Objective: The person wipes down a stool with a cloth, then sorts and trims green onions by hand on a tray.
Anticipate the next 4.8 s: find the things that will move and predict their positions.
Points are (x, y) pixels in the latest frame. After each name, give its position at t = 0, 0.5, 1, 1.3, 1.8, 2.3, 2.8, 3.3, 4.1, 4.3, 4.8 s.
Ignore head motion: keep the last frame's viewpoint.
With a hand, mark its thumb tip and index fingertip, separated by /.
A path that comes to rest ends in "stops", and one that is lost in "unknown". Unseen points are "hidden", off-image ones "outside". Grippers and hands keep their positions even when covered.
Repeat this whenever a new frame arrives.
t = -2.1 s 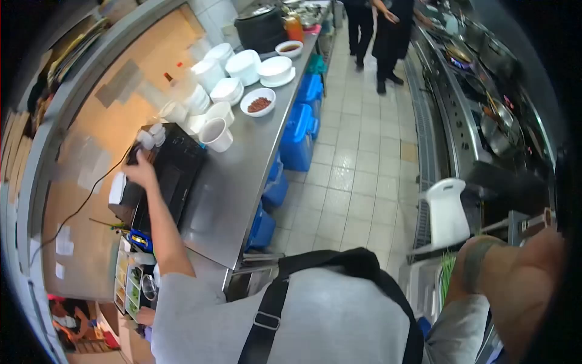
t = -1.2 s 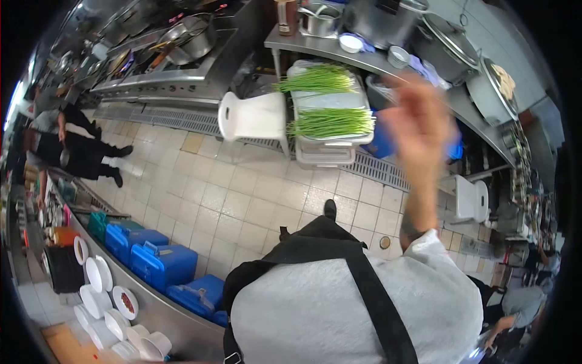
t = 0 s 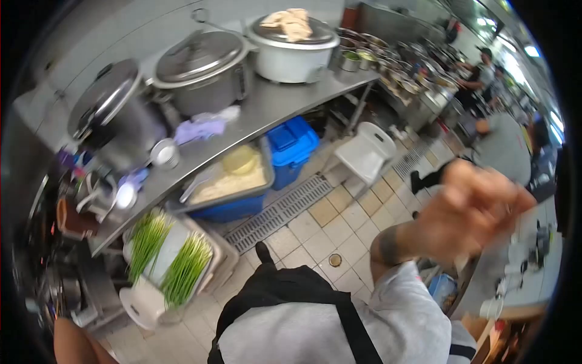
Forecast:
white plastic stool: (362, 157) (362, 157) (364, 150) (365, 152) (358, 166) (314, 207) (287, 216) stops
purple cloth: (198, 130) (198, 130) (198, 130) (198, 130) (198, 130) (202, 129) (223, 175) (288, 196) (295, 200) (290, 242) (302, 222)

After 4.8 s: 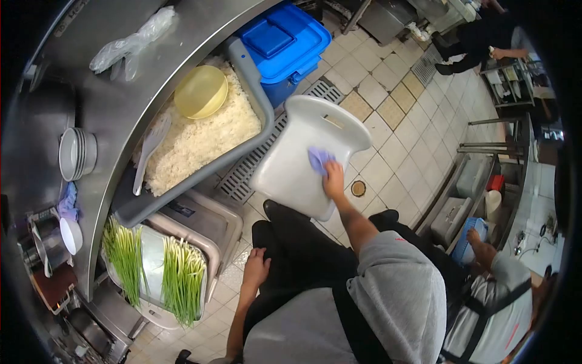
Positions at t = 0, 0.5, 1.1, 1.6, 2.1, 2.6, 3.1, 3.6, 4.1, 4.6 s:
purple cloth: (320, 160) (278, 142) (268, 195) (145, 110) (121, 84) stops
metal tray: (153, 265) (153, 265) (153, 265) (153, 265) (153, 265) (154, 274) (157, 271) (156, 276) (155, 286) (165, 293)
beige plastic tub: (212, 259) (212, 259) (212, 259) (212, 259) (212, 259) (212, 259) (203, 248) (202, 241) (189, 254) (201, 259)
left hand: (269, 261)/(265, 250) (269, 263)/(263, 252) (271, 278)/(264, 268) (260, 288)/(253, 282) (252, 244)/(240, 256) (248, 238)/(237, 255) (206, 286)/(209, 277) (211, 277)/(211, 264) (213, 303)/(211, 292) (228, 308)/(225, 298)
right hand: (326, 175)/(322, 165) (286, 153)/(280, 147) (276, 198)/(267, 193) (108, 159)/(81, 159) (141, 278)/(132, 281) (134, 260)/(129, 262) (151, 243)/(150, 248) (149, 245)/(150, 250) (167, 269)/(167, 270) (185, 277)/(183, 279)

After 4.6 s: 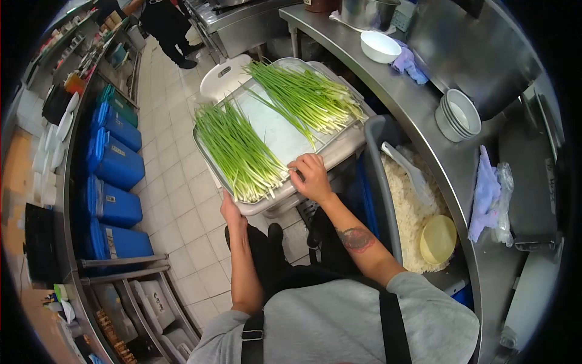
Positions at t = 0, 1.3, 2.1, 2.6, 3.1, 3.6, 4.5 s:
metal tray: (277, 129) (241, 145) stops
beige plastic tub: (293, 185) (277, 191) stops
green onion stalk: hidden (257, 148) (257, 148) (261, 154) (235, 147) (207, 146) (203, 142)
left hand: (224, 187)/(234, 185) (201, 208)/(205, 203) (227, 190)/(235, 188) (254, 136)/(263, 136) (239, 149)/(234, 136) (213, 153)/(209, 137) (213, 146)/(213, 134)
right hand: (293, 171)/(293, 167) (265, 151)/(268, 147) (265, 131)/(268, 136) (266, 159)/(271, 159) (256, 149)/(258, 150) (255, 168)/(256, 166) (258, 157)/(258, 161)

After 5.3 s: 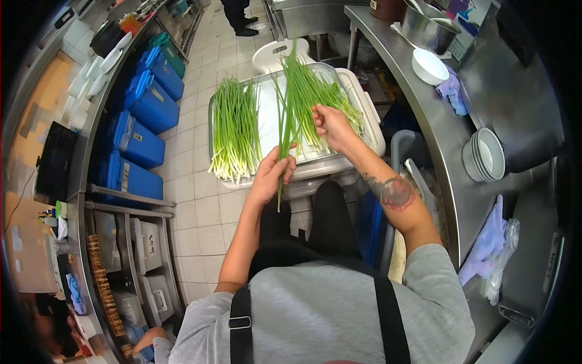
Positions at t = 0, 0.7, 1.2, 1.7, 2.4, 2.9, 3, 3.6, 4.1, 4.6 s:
green onion stalk: (286, 132) (279, 142) (276, 137) (256, 141) (260, 129) (278, 145) (279, 144) (291, 143) (249, 126) (250, 129)
left hand: (287, 158)/(295, 146) (281, 165)/(289, 157) (281, 151)/(287, 150) (263, 151)/(268, 150) (266, 141)/(270, 138) (278, 162)/(281, 163) (276, 163)/(277, 161) (283, 165)/(282, 156) (242, 139)/(239, 130) (242, 131)/(235, 121)
right hand: (318, 105)/(308, 111) (307, 111)/(298, 113) (283, 141)/(280, 136) (290, 138)/(287, 130) (284, 150)/(280, 146) (308, 105)/(308, 101) (310, 102)/(310, 100) (305, 110)/(307, 109) (343, 96)/(347, 95) (316, 122)/(323, 118)

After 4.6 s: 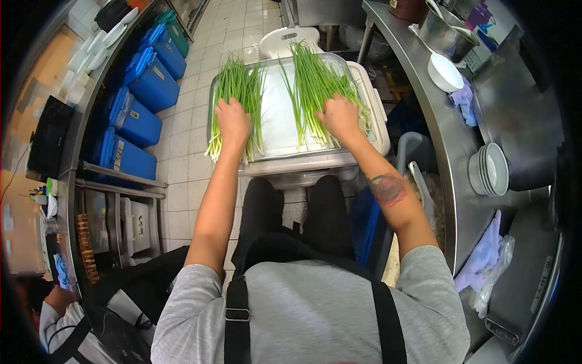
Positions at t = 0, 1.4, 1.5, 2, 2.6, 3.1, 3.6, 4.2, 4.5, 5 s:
green onion stalk: hidden (280, 88) (281, 86) (265, 88) (265, 95) (251, 100) (245, 109) hidden hidden hidden
small bunch of green onions: hidden hidden hidden hidden hidden hidden hidden (291, 100) (287, 104) (263, 115)
left hand: (245, 115)/(238, 104) (285, 96)/(291, 87) (286, 97)/(292, 88) (282, 101)/(283, 93) (280, 103)/(282, 92) (265, 105)/(265, 96) (235, 118)/(232, 114) (272, 122)/(271, 118) (288, 115)/(296, 112) (270, 125)/(272, 120)
right hand: (323, 113)/(331, 110) (301, 115)/(301, 107) (299, 116)/(300, 110) (295, 121)/(298, 119) (303, 111)/(301, 114) (320, 109)/(311, 108) (303, 122)/(313, 120) (299, 122)/(302, 126) (294, 126)/(293, 127) (300, 135)/(311, 134)

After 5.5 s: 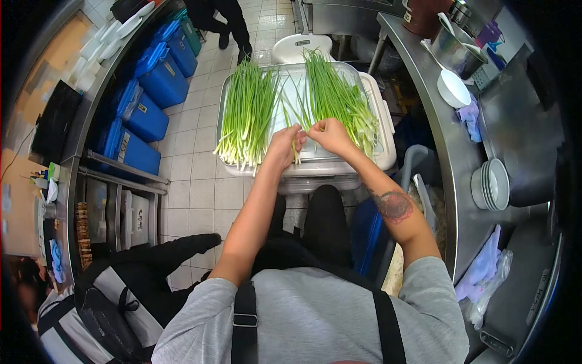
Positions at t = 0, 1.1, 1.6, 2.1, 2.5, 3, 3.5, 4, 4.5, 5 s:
small bunch of green onions: (287, 120) (280, 106) (264, 106) (278, 113) (265, 121) (270, 127) (272, 110) (262, 136) (264, 137) (286, 120)
left hand: (297, 126)/(300, 128) (295, 114)/(292, 108) (270, 113)/(268, 107) (288, 121)/(286, 115) (274, 127)/(274, 120) (281, 137)/(280, 129) (285, 122)/(283, 115) (273, 143)/(270, 136) (274, 149)/(273, 139) (298, 130)/(296, 124)
right hand: (310, 134)/(316, 138) (312, 119)/(310, 121) (308, 128)/(307, 131) (300, 144)/(302, 145) (325, 114)/(321, 119) (316, 134)/(319, 135) (296, 129)/(296, 129) (319, 129)/(326, 128) (327, 121)/(337, 119) (338, 104)/(337, 106)

